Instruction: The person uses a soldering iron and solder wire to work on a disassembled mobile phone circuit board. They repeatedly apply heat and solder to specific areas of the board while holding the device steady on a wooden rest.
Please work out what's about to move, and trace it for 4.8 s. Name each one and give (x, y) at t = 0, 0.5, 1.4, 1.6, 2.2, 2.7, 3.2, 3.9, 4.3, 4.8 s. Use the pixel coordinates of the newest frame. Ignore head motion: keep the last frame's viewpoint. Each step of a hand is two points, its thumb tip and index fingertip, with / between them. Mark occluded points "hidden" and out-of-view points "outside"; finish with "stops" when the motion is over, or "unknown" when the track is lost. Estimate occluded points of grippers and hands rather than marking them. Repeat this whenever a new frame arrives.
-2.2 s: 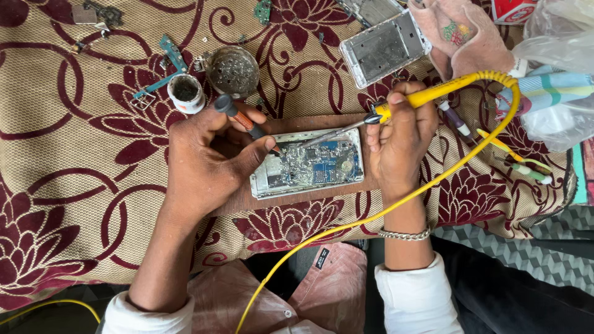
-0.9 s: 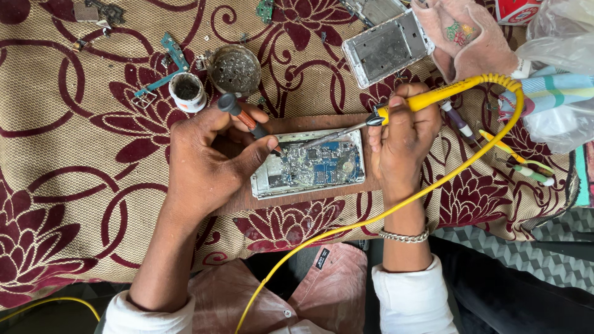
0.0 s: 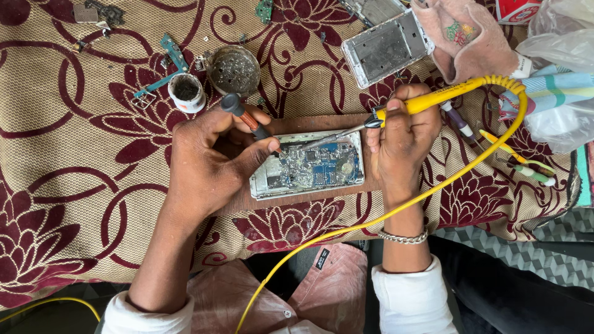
left hand: (278, 146)/(269, 124) (277, 145)/(268, 125) (277, 145)/(266, 123) (279, 143)/(266, 123) (276, 145)/(267, 125) (277, 144)/(268, 124) (278, 146)/(269, 129) (278, 146)/(269, 128) (277, 149)/(270, 133) (277, 142)/(262, 150)

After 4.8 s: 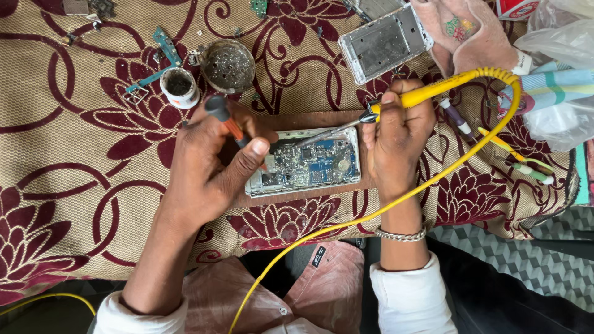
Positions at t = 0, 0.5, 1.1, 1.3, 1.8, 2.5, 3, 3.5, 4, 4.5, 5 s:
orange and black screwdriver: (237, 133) (350, 185) (356, 200) (344, 233) (192, 126) (225, 126) (233, 135) (233, 137) (238, 122) (241, 121) (219, 116)
left hand: (268, 140)/(254, 149) (356, 190)/(329, 183) (342, 208)/(339, 200) (360, 215)/(316, 229) (221, 130)/(219, 118) (253, 131)/(247, 119) (265, 147)/(259, 133) (264, 146)/(257, 129) (261, 133)/(238, 87) (262, 136)/(246, 98) (222, 120)/(215, 109)

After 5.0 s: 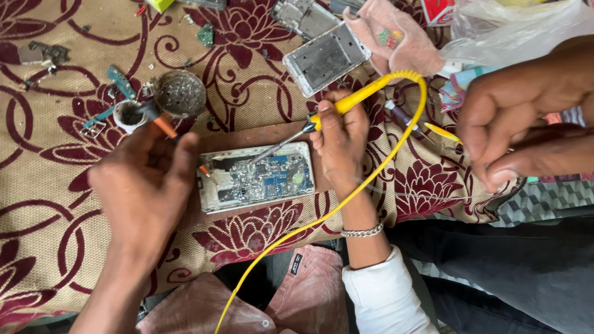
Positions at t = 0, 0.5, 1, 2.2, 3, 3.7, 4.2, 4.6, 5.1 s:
yellow soldering iron: (328, 115) (326, 112) (326, 112) (329, 114) (329, 117) (349, 133) (310, 150) (313, 148) (309, 156)
orange and black screwdriver: (175, 138) (85, 167) (108, 182) stops
solder wire: (436, 199) (436, 199) (436, 199) hidden hidden (199, 191) (232, 165) (242, 159) (209, 161)
left hand: (179, 141)/(172, 132) (95, 177)/(66, 170) (333, 265)/(324, 232) (346, 248)/(338, 238) (252, 220)/(252, 218) (204, 190)/(200, 184) (231, 171)/(220, 153) (230, 171)/(220, 157) (201, 165)/(185, 157)
right hand: (322, 102)/(324, 101) (319, 101)/(321, 100) (322, 100)/(323, 101) (324, 102)/(322, 102) (324, 102)/(324, 104) (356, 104)/(350, 116) (285, 144)/(268, 135) (304, 135)/(300, 131) (301, 137)/(299, 137)

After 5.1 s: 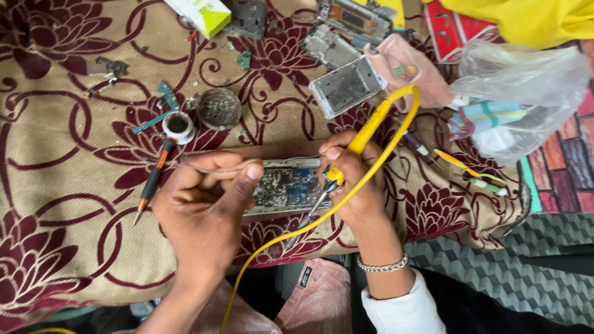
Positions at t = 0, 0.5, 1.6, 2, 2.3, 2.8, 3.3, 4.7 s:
yellow soldering iron: (340, 170) (405, 153) (385, 157) (384, 156) stops
solder wire: (251, 167) (213, 156) (205, 148) (199, 153) (198, 161) (195, 166) (182, 164) (188, 167)
left hand: (249, 170)/(236, 161) (223, 160)/(209, 148) (226, 162)/(215, 144) (220, 166)/(210, 147) (212, 166)/(204, 155) (194, 158)/(191, 149) (176, 156)/(179, 154) (197, 168)/(190, 159)
right hand: (334, 152)/(331, 152) (417, 135)/(408, 144) (424, 149)/(392, 147) (424, 146)/(392, 145) (422, 145)/(391, 144) (422, 143)/(391, 141) (426, 145)/(395, 144) (417, 144)/(389, 145)

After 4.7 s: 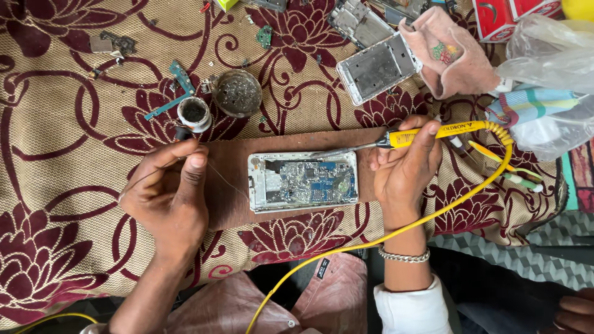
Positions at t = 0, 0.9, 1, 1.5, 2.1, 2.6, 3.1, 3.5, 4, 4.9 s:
solder wire: (190, 156) (252, 227) (253, 235) (207, 271) (171, 256) (167, 201) (191, 225) (194, 206) (216, 199) (225, 167)
left hand: (199, 157)/(191, 148) (262, 258)/(265, 234) (260, 263)/(264, 239) (213, 256)/(211, 260) (176, 250)/(175, 235) (171, 186)/(178, 172) (168, 233)/(185, 214) (187, 215)/(196, 200) (240, 194)/(230, 185) (261, 170)/(252, 168)
right hand: (441, 128)/(408, 128) (435, 124)/(401, 127) (434, 124)/(403, 125) (437, 126)/(403, 129) (435, 128)/(404, 128) (435, 128)/(404, 128) (437, 127)/(406, 126) (435, 130)/(406, 130) (436, 130)/(405, 130) (428, 129)/(397, 128)

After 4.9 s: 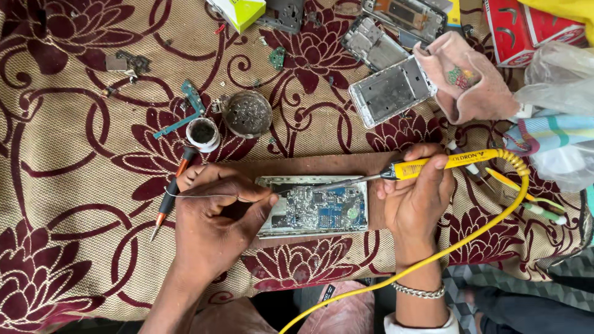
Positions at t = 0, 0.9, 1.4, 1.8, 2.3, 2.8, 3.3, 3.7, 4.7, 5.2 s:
yellow soldering iron: (405, 170) (402, 168) (399, 167) (400, 169) (398, 173) (400, 175) (398, 175) (397, 177) (397, 170) (417, 160)
solder wire: (237, 195) (235, 191) (238, 192) (237, 193) (237, 196) (237, 196) (236, 197) (234, 198) (231, 199) (217, 196)
left hand: (273, 199)/(265, 197) (266, 200)/(265, 195) (263, 200)/(263, 193) (262, 202)/(262, 196) (264, 203)/(261, 196) (263, 203)/(260, 196) (260, 202)/(259, 195) (259, 203)/(258, 196) (262, 202)/(261, 199) (246, 188)/(245, 181)
right hand: (448, 162)/(414, 157) (445, 162)/(410, 159) (443, 162)/(408, 160) (431, 154)/(409, 162) (423, 154)/(410, 166) (420, 156)/(410, 164) (418, 157)/(410, 166) (416, 156)/(409, 170) (423, 150)/(409, 158) (463, 165)/(427, 153)

